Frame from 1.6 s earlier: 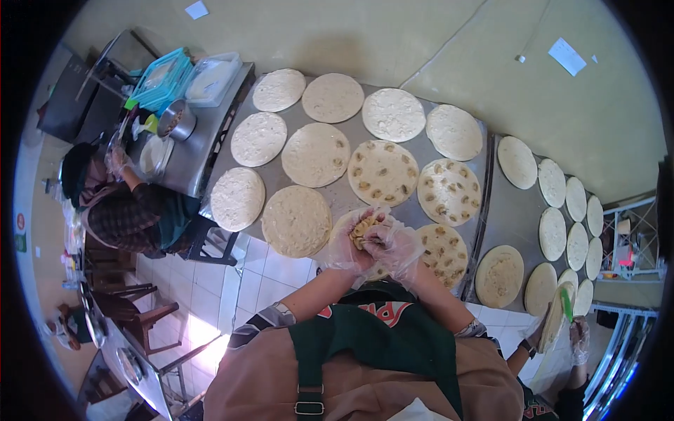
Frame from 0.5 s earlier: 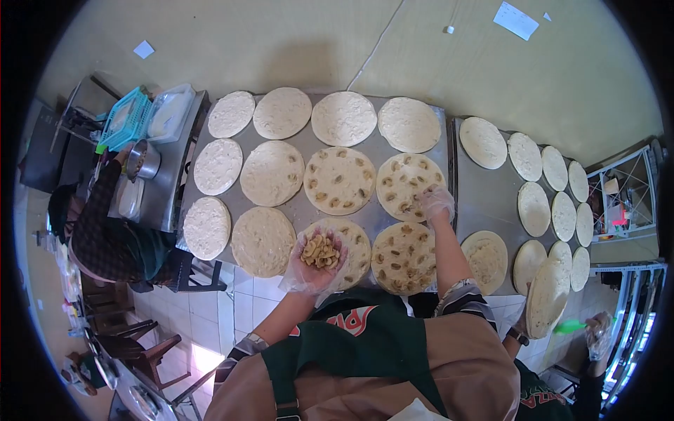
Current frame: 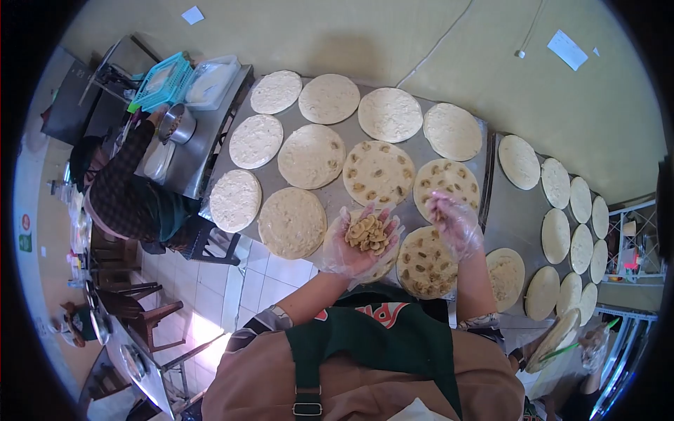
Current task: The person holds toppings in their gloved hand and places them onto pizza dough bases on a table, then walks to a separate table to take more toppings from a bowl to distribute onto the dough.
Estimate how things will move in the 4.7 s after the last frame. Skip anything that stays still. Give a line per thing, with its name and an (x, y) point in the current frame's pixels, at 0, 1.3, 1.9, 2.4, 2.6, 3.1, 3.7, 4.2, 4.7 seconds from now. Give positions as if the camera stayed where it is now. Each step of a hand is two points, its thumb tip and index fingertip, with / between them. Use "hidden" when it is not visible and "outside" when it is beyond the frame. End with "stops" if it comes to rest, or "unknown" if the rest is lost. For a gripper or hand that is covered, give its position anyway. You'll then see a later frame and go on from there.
handful of sliced mushrooms: (366, 234) (363, 244) (329, 254) (321, 254) (311, 261) (253, 300) (208, 327) (207, 324) (216, 313)
left hand: (345, 210)/(372, 204) (350, 228)/(365, 220) (312, 240)/(325, 232) (303, 242)/(317, 231) (294, 247)/(308, 236) (236, 288)/(245, 279) (195, 319)/(199, 310) (194, 316)/(197, 308) (200, 305)/(206, 295)
right hand: (442, 199)/(433, 195) (445, 201)/(441, 203) (445, 193)/(447, 190) (481, 205)/(479, 199) (477, 220)/(476, 216) (424, 248)/(424, 241) (341, 273)/(342, 264) (406, 248)/(413, 244) (400, 242)/(408, 240)

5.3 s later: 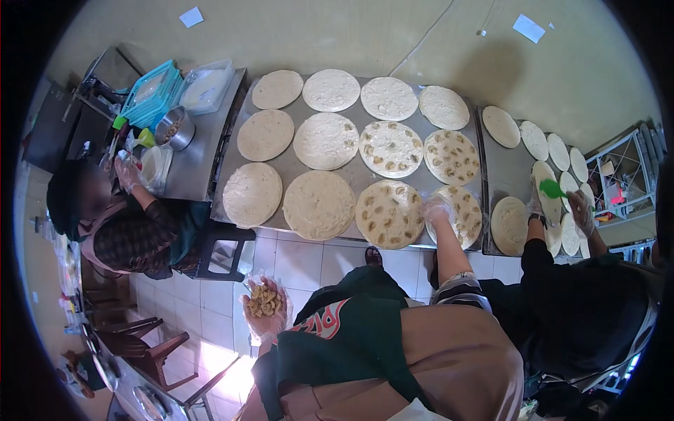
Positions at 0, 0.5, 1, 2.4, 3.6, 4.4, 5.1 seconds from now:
handful of sliced mushrooms: (264, 301) (256, 308) (243, 324) (217, 221) (208, 226) (230, 167) (237, 183)
left hand: (244, 295)/(249, 280) (237, 303)/(242, 289) (225, 319)/(229, 306) (201, 215)/(210, 204) (192, 221)/(201, 208) (220, 152)/(237, 140) (227, 169)/(241, 162)
right hand: (418, 205)/(424, 203) (407, 208)/(415, 204) (389, 207)/(387, 200) (342, 161)/(343, 161) (343, 113)/(349, 112) (238, 161)/(233, 155) (236, 169)/(233, 166)

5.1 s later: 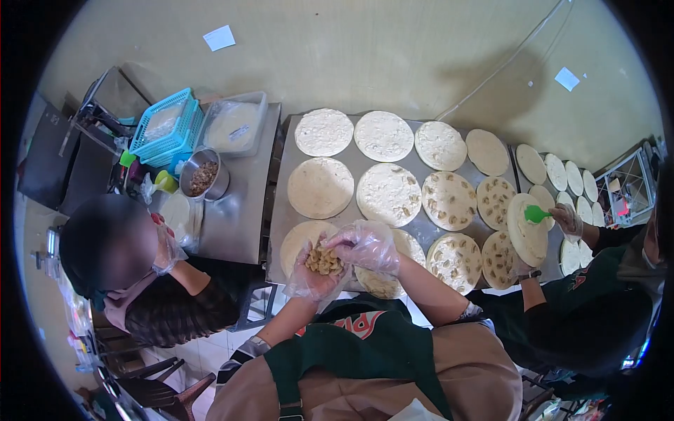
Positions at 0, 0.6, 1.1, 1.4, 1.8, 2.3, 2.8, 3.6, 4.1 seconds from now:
handful of sliced mushrooms: (323, 260) (318, 274) (300, 288) (300, 277) (308, 265) (311, 267) (316, 272) (279, 301) (271, 317)
left hand: (307, 243)/(324, 235) (300, 261)/(313, 252) (280, 280)/(292, 268) (278, 267)/(292, 253) (293, 247)/(315, 237) (295, 249)/(317, 240) (304, 253)/(321, 246) (263, 287)/(272, 279) (250, 306)/(258, 295)
right hand: (336, 252)/(329, 248) (393, 188)/(392, 185) (382, 165)/(384, 165) (374, 171)/(371, 167) (311, 255)/(307, 247) (321, 254)/(316, 249) (336, 256)/(335, 240) (375, 223)/(375, 219) (374, 176)/(375, 174)

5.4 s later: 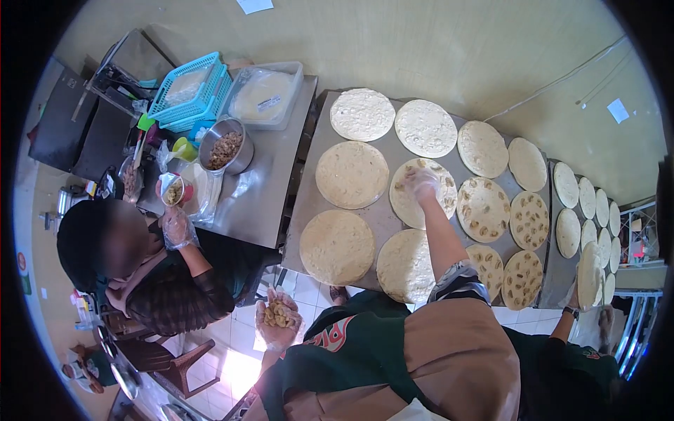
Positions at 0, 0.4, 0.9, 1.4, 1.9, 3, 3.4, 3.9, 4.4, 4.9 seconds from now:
handful of sliced mushrooms: (279, 315) (280, 310) (290, 291) (321, 273) (330, 273) (299, 288) (304, 285) stops
left hand: (259, 302)/(268, 292) (260, 299)/(271, 288) (271, 276)/(284, 265) (309, 250)/(334, 240) (312, 251)/(337, 242) (275, 273)/(293, 262) (280, 270)/(298, 260) (282, 270)/(301, 259) stops
right hand: (404, 181)/(406, 178) (400, 199)/(405, 198) (393, 201)/(396, 199) (326, 286)/(327, 269) (349, 269)/(344, 261) (409, 211)/(413, 209) (415, 214)/(419, 211) (431, 215)/(432, 215) (439, 236)/(441, 234) (383, 248)/(381, 235)

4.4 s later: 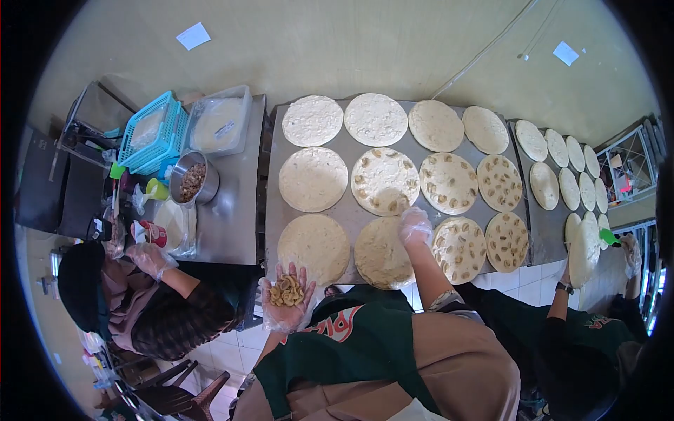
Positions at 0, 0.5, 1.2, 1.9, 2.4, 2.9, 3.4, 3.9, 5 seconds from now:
left hand: (262, 280)/(276, 267) (264, 279)/(277, 267) (273, 265)/(288, 259) (265, 262)/(290, 249) (261, 262)/(288, 253) (269, 261)/(299, 252) (256, 272)/(284, 260) (255, 275)/(282, 260) unknown
right hand: (408, 217)/(411, 216) (350, 239)/(346, 228) (278, 289)/(276, 280) (309, 268)/(306, 256) (309, 272)/(303, 254) (339, 257)/(332, 242) (412, 250)/(404, 242) (407, 222)/(397, 219) (387, 164)/(390, 167)

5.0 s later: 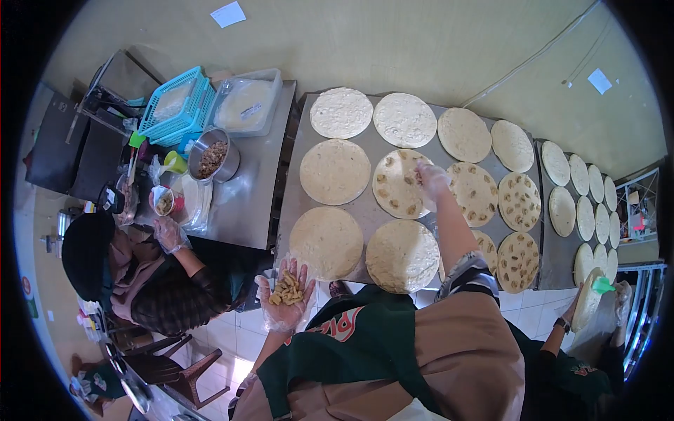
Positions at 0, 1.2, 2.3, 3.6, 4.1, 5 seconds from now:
handful of sliced mushrooms: hidden (284, 289) (301, 291) (339, 302) (366, 298) (353, 299)
right hand: (412, 167)/(414, 170) (416, 220)/(418, 219) (315, 293)/(318, 285) (420, 228)/(426, 224) (389, 295)/(384, 287) (433, 251)/(435, 247)

